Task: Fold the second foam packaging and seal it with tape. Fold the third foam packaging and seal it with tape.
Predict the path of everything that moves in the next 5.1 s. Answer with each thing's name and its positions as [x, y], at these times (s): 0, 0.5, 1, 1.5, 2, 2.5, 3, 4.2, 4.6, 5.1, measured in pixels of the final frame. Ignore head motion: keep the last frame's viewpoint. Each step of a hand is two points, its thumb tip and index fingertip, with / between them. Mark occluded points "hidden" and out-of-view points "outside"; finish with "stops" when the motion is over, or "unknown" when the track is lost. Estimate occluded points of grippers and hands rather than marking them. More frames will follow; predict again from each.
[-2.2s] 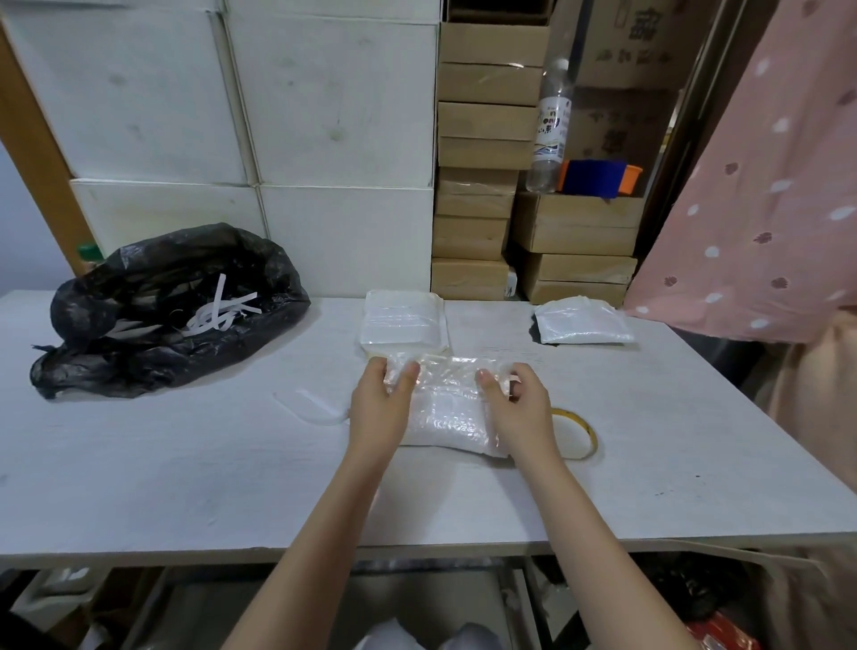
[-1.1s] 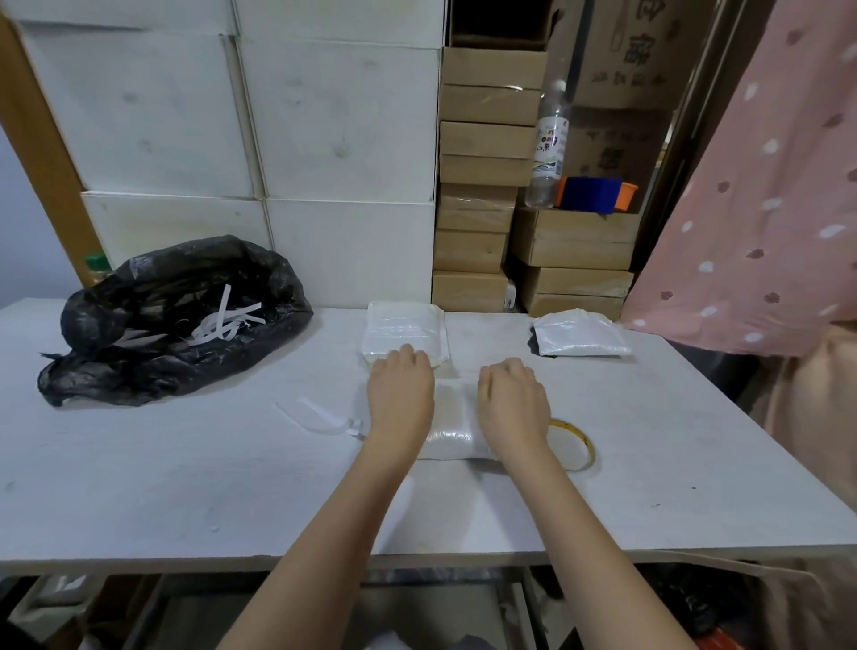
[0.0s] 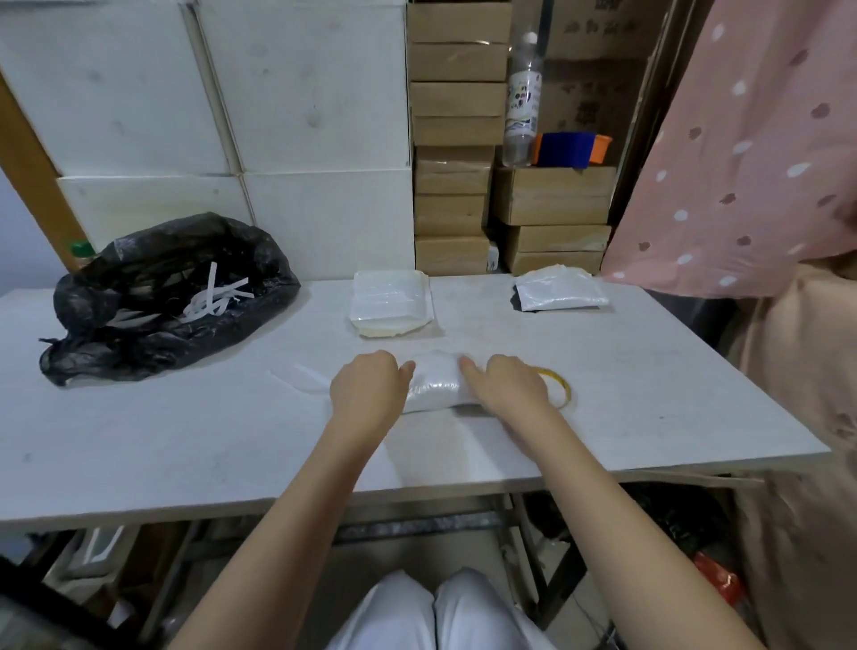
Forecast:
white foam packaging pouch: [437, 382] [446, 336] [480, 291] stops
white foam packaging pouch with yellowish edge: [391, 302] [391, 302] [391, 302] [391, 302] [383, 297] [377, 291] [409, 348] [432, 422] [433, 399] [432, 373]
left hand: [403, 354]/[384, 387] [438, 334]/[417, 344] [474, 281]/[448, 289] [443, 266]/[429, 278] [366, 291]/[348, 296] [364, 287]/[350, 283] [392, 337]/[375, 325] [364, 431]/[406, 404] [398, 428]/[395, 428] [399, 362]/[384, 371]
right hand: [468, 354]/[488, 374] [472, 323]/[490, 339] [493, 280]/[518, 279] [498, 256]/[506, 261] [409, 284]/[412, 289] [404, 287]/[413, 289] [451, 338]/[463, 335] [505, 429]/[467, 408] [475, 424]/[471, 423] [471, 366]/[487, 381]

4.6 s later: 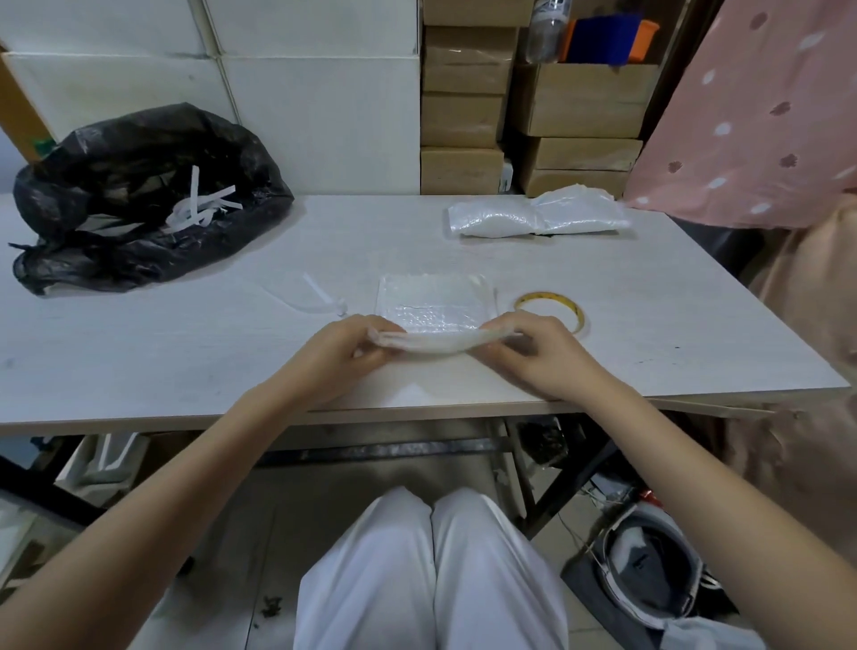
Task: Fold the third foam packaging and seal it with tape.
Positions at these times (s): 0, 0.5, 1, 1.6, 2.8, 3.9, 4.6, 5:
white foam packaging pouch with yellowish edge: [438, 314] [437, 289] [427, 291] [433, 300] [437, 301] [430, 303] [420, 303] [428, 307]
left hand: [399, 346]/[396, 347] [402, 278]/[385, 289] [405, 283]/[383, 291] [451, 324]/[424, 285] [438, 298]/[437, 238] [402, 353]/[416, 325] [433, 356]/[420, 327] [400, 303]/[384, 254]
right hand: [481, 344]/[476, 343] [479, 285]/[496, 302] [429, 308]/[438, 263] [436, 320]/[436, 276] [452, 296]/[444, 237] [476, 341]/[469, 311] [428, 314]/[443, 274] [443, 323]/[451, 287]

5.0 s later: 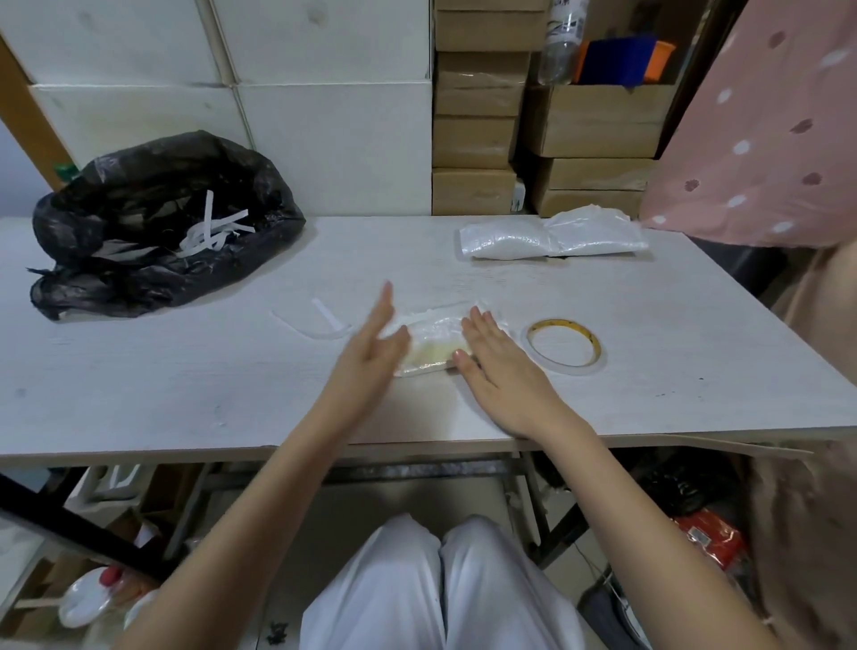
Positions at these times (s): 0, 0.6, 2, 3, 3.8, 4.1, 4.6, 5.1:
white foam packaging pouch with yellowish edge: [439, 338] [450, 334] [456, 334] [414, 331] stops
white tape roll with yellow core: [562, 346] [562, 346] [482, 302] [461, 318] [476, 309] [483, 313] [465, 319] [460, 317]
left hand: [410, 333]/[395, 282] [431, 362]/[426, 382] [444, 339]/[443, 351] [419, 326]/[419, 327] [403, 321]/[404, 330] [406, 327]/[406, 337] [391, 337]/[395, 342] [388, 341]/[374, 336]
right hand: [454, 353]/[463, 314] [475, 321]/[476, 296] [467, 313]/[473, 284] [429, 344]/[475, 282] [421, 304]/[494, 287] [436, 320]/[508, 277] [423, 334]/[490, 279] [416, 342]/[485, 284]

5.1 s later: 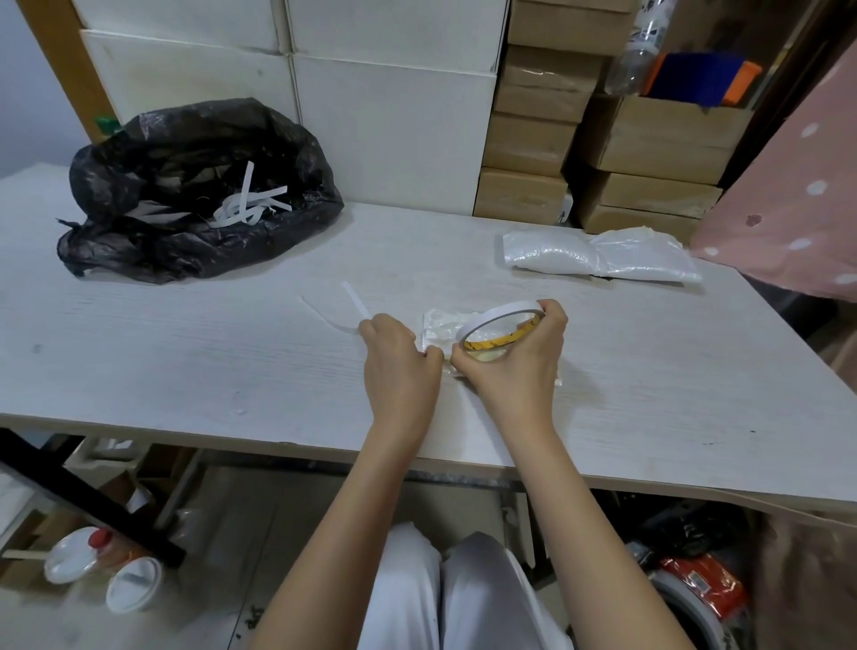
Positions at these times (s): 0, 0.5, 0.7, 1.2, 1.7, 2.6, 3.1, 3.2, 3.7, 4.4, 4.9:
white foam packaging pouch with yellowish edge: [458, 344] [449, 333] [453, 333] [459, 334] [477, 347] [488, 350] [504, 350] [505, 348] [531, 347] [516, 337] [511, 340]
white tape roll with yellow core: [501, 330] [504, 327] [510, 321] [517, 329] [560, 322] [576, 335] [592, 350] [584, 352] [623, 352] [608, 365] [618, 362]
white tape backing strip: hidden hidden hidden hidden [485, 343] [485, 350] [494, 351] [493, 349] [518, 351] hidden hidden
left hand: [422, 345]/[408, 339] [445, 381]/[451, 332] [445, 392]/[454, 362] [452, 385]/[460, 358] [459, 390]/[465, 361] [461, 389]/[458, 367] [458, 387]/[455, 352] [457, 389]/[457, 336] [491, 345]/[464, 374] [503, 367]/[548, 366] [520, 377]/[540, 382]
right hand: [452, 350]/[533, 299] [449, 337]/[531, 292] [458, 334]/[542, 284] [483, 347]/[545, 290] [501, 317]/[600, 294] [513, 339]/[612, 305] [537, 355]/[623, 328] [533, 358]/[616, 331] [572, 348]/[651, 330] [580, 367]/[596, 381] [564, 370]/[562, 371]

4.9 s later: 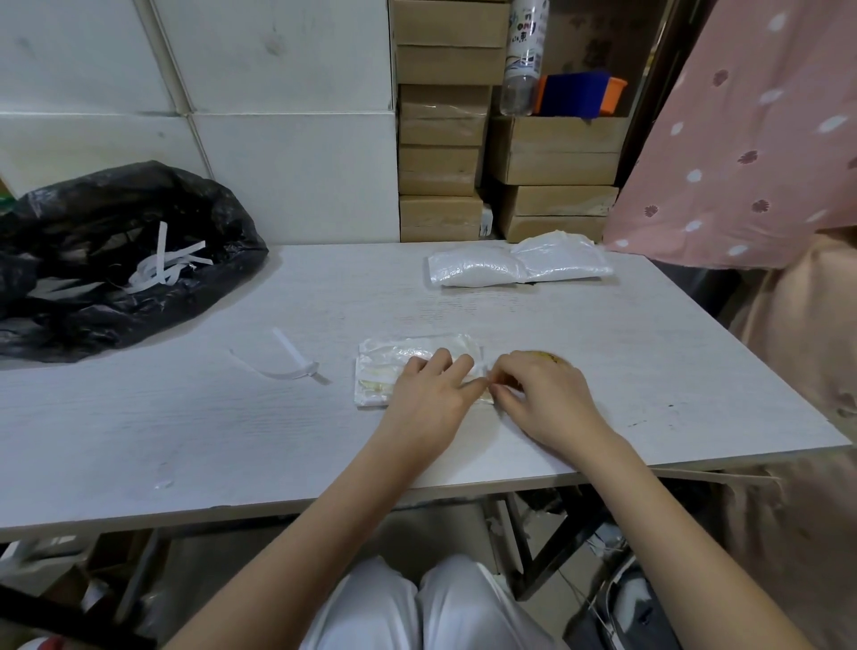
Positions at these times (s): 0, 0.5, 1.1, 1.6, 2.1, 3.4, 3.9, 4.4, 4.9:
white foam packaging pouch with yellowish edge: [416, 366] [419, 367] [403, 371] [401, 370] [419, 369] [404, 364] [392, 370] [420, 371] [422, 367]
white tape roll with yellow core: [538, 365] [539, 361] [562, 379] stops
white tape backing strip: hidden hidden hidden hidden [418, 374] hidden hidden hidden [385, 340]
left hand: [450, 395]/[474, 395] [432, 380]/[493, 338] [424, 384]/[431, 369] [372, 381]/[369, 385] [370, 369]/[347, 350] [475, 347]/[473, 357] [472, 351]/[464, 356] [451, 347]/[450, 349] [361, 311]/[362, 310]
right hand: [493, 379]/[492, 380] [520, 374]/[519, 345] [453, 366]/[439, 366] [442, 362]/[429, 366] [512, 339]/[504, 348] [485, 364]/[472, 372] [482, 367]/[474, 376] [486, 373]/[478, 379] [487, 377]/[455, 365]

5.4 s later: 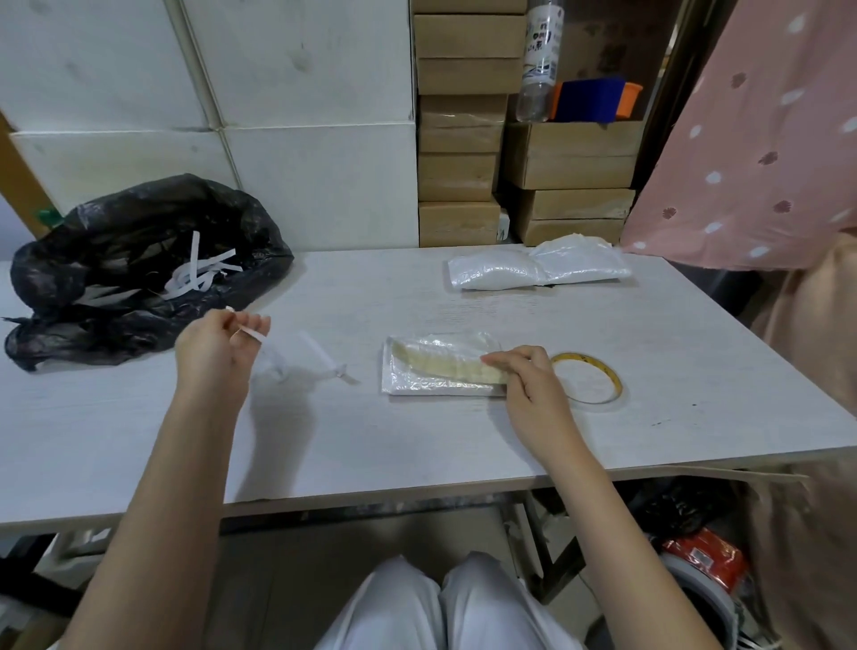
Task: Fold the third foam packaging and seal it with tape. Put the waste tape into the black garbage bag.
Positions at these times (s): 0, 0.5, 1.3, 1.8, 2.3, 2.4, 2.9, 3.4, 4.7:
white foam packaging pouch with yellowish edge: [445, 366] [445, 365] [444, 360] [443, 371] [438, 379] [437, 381] [435, 388] [431, 332] [401, 286]
white tape backing strip: [262, 342] [268, 359] [276, 384] stops
left hand: [235, 312]/[240, 311] [269, 351]/[274, 333] [399, 319]/[383, 328] [390, 354]/[390, 342] [424, 359]/[427, 330] [425, 358]/[427, 330] [401, 364]/[386, 371] [390, 329]/[380, 339] [271, 291]/[250, 295]
right hand: [514, 371]/[482, 357] [523, 357]/[496, 351] [494, 326]/[497, 341] [494, 342]/[501, 341] [437, 358]/[439, 332] [438, 357]/[442, 333] [457, 366]/[469, 346] [463, 321]/[482, 308] [332, 285]/[346, 288]

